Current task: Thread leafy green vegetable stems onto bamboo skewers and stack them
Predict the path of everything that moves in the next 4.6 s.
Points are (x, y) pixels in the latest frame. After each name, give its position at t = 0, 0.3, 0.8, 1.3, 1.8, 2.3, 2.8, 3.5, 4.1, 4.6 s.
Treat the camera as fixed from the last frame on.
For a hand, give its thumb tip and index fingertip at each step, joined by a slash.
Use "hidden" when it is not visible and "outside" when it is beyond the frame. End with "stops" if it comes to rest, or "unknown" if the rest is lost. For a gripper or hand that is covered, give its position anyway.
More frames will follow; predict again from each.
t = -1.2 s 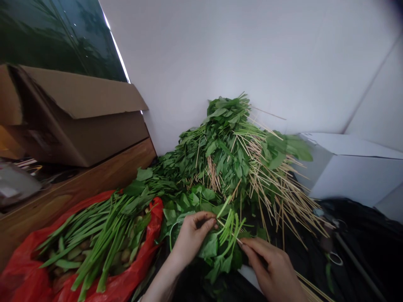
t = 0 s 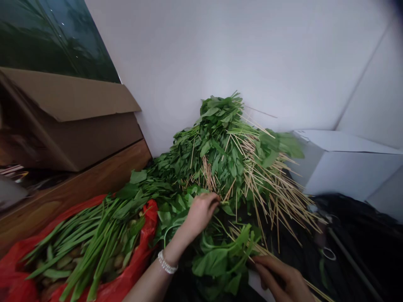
bamboo skewer with leafy greens: (231, 237) (233, 238) (241, 249) (229, 237) (223, 232) (223, 233) (224, 234) (221, 237) (210, 220) (196, 197)
leafy green stem: hidden hidden (221, 206) (203, 203) (206, 220) (209, 222) (208, 222) (210, 227) hidden hidden
left hand: (217, 204)/(221, 204) (204, 197)/(207, 197) (225, 218)/(226, 219) (204, 203)/(206, 199) (209, 215)/(211, 214) (212, 219)/(212, 219) (210, 218)/(208, 220) (211, 227)/(209, 227) (210, 222)/(212, 214) (195, 226)/(196, 204)

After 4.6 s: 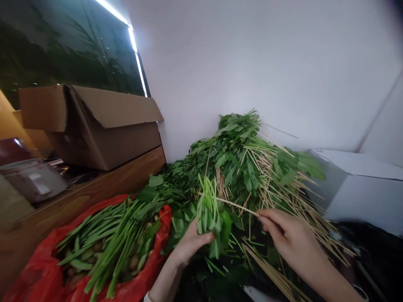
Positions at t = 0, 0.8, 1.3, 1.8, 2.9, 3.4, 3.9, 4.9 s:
bamboo skewer with leafy greens: (215, 206) (170, 164) hidden hidden hidden hidden hidden hidden
bamboo skewer with leafy greens: hidden hidden hidden (266, 262) (246, 242) (246, 245) (241, 251) (249, 245)
leafy green stem: hidden hidden hidden (228, 220) (224, 236) (225, 239) (230, 252) (244, 255)
left hand: (214, 235)/(212, 213) (223, 244)/(224, 235) (207, 220)/(213, 221) (233, 231)/(233, 234) (228, 228)/(231, 227) (230, 232)/(232, 236) (236, 244)/(235, 251) (198, 227)/(200, 224)
right hand: (262, 219)/(254, 216) (176, 164)/(178, 159) (254, 215)/(247, 218) (277, 267)/(272, 274) (268, 256)/(251, 243) (267, 260)/(251, 248) (259, 266)/(244, 255) (263, 261)/(252, 250)

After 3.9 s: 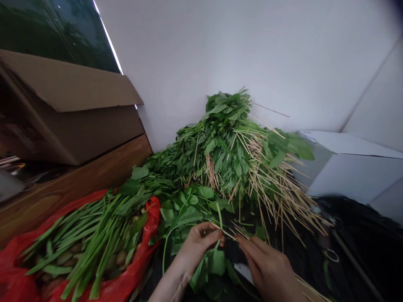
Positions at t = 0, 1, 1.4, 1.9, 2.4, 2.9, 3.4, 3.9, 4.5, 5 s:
bamboo skewer with leafy greens: (230, 237) (239, 230) (231, 234) (230, 235) (227, 240) (239, 243) (241, 237) (232, 231) (229, 231) (227, 235)
leafy green stem: (219, 240) (233, 240) (228, 245) (227, 246) (225, 249) hidden hidden hidden hidden hidden
leafy green stem: hidden (185, 213) (207, 222) (208, 223) (208, 230) hidden hidden hidden hidden hidden
leafy green stem: hidden hidden hidden hidden hidden (204, 210) (200, 193) (207, 213) (211, 217) (210, 222)
left hand: (225, 232)/(224, 238) (185, 219)/(187, 216) (208, 222)/(208, 218) (209, 223)/(209, 221) (211, 232)/(210, 229) (207, 213)/(211, 210) (201, 196)/(205, 192) (211, 214)/(208, 211) (215, 219)/(212, 217) (213, 225)/(211, 222)
right hand: (248, 249)/(234, 239) (252, 245)/(241, 235) (247, 248)/(235, 239) (246, 248)/(234, 240) (244, 254)/(233, 245) (253, 258)/(244, 249) (255, 254)/(247, 245) (247, 245)/(237, 238) (245, 245)/(234, 237) (243, 249)/(233, 242)

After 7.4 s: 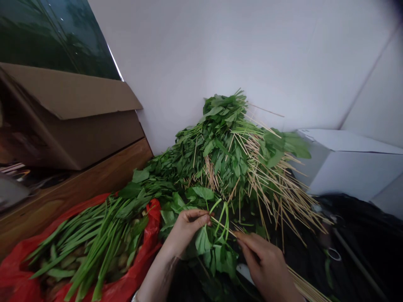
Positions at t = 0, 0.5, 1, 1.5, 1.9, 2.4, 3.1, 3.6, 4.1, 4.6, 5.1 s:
bamboo skewer with leafy greens: (226, 230) (225, 232) (225, 233) (230, 238) (233, 235) (227, 232) (226, 230) (225, 232) (228, 233) (233, 233) (228, 233)
leafy green stem: hidden hidden hidden (208, 208) (205, 192) (205, 215) (209, 219) (211, 221) hidden hidden hidden
leafy green stem: hidden hidden hidden hidden hidden hidden hidden hidden hidden (207, 187) (201, 205)
left hand: (212, 217)/(213, 219) (214, 221)/(212, 220) (216, 225)/(213, 224) (206, 207)/(213, 206) (205, 192)/(209, 190) (208, 211)/(208, 208) (212, 217)/(212, 216) (215, 221)/(213, 223) (210, 195)/(214, 195) (208, 186)/(210, 185) (202, 199)/(201, 193)
right hand: (242, 242)/(231, 235) (241, 244)/(231, 238) (241, 246)/(230, 240) (246, 250)/(239, 246) (249, 249)/(241, 244) (245, 247)/(235, 241) (243, 244)/(233, 239) (243, 247)/(232, 240) (245, 249)/(236, 242) (250, 250)/(241, 243) (245, 249)/(236, 242)

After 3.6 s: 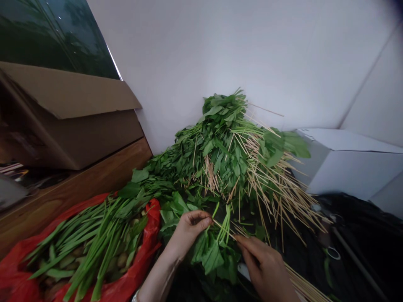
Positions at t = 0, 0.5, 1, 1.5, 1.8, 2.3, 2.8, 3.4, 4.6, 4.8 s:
bamboo skewer with leafy greens: (225, 232) (228, 233) (233, 233) (228, 232) (224, 231) (224, 230) (224, 231) (227, 236) (227, 231) (223, 223)
leafy green stem: hidden hidden (207, 186) (201, 205) (205, 217) (208, 219) (210, 221) hidden hidden hidden
leafy green stem: hidden hidden hidden hidden hidden hidden hidden hidden (196, 195) (202, 204)
left hand: (215, 220)/(213, 223) (210, 194)/(213, 195) (208, 185)/(210, 185) (202, 199)/(201, 193) (207, 215)/(207, 212) (211, 219)/(210, 216) (214, 224)/(212, 220) (214, 223)/(213, 224) (198, 194)/(198, 190) (204, 201)/(203, 197)
right hand: (243, 247)/(232, 240) (244, 248)/(236, 241) (249, 249)/(241, 243) (245, 248)/(236, 242) (241, 246)/(232, 240) (241, 245)/(231, 239) (242, 246)/(231, 240) (246, 255)/(237, 247) (246, 246)/(237, 240) (243, 239)/(232, 233)

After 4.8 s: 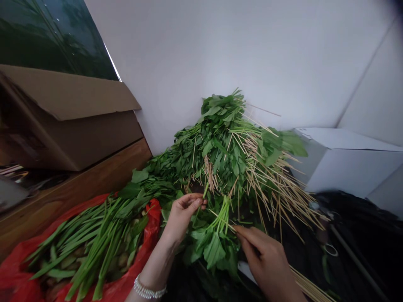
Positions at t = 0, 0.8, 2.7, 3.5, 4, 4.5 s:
bamboo skewer with leafy greens: (222, 221) (221, 221) (230, 255) (220, 223) stops
leafy green stem: (201, 203) (208, 209) hidden hidden hidden hidden
leafy green stem: hidden hidden (219, 220) (207, 210) (208, 212) (208, 215)
left hand: (203, 200)/(203, 196) (211, 210)/(210, 208) (218, 218)/(219, 218) (208, 208)/(207, 206) (210, 211)/(209, 210) (210, 216)/(210, 214)
right hand: (242, 237)/(231, 231) (242, 236)/(230, 230) (252, 273)/(243, 261) (239, 239)/(229, 233) stops

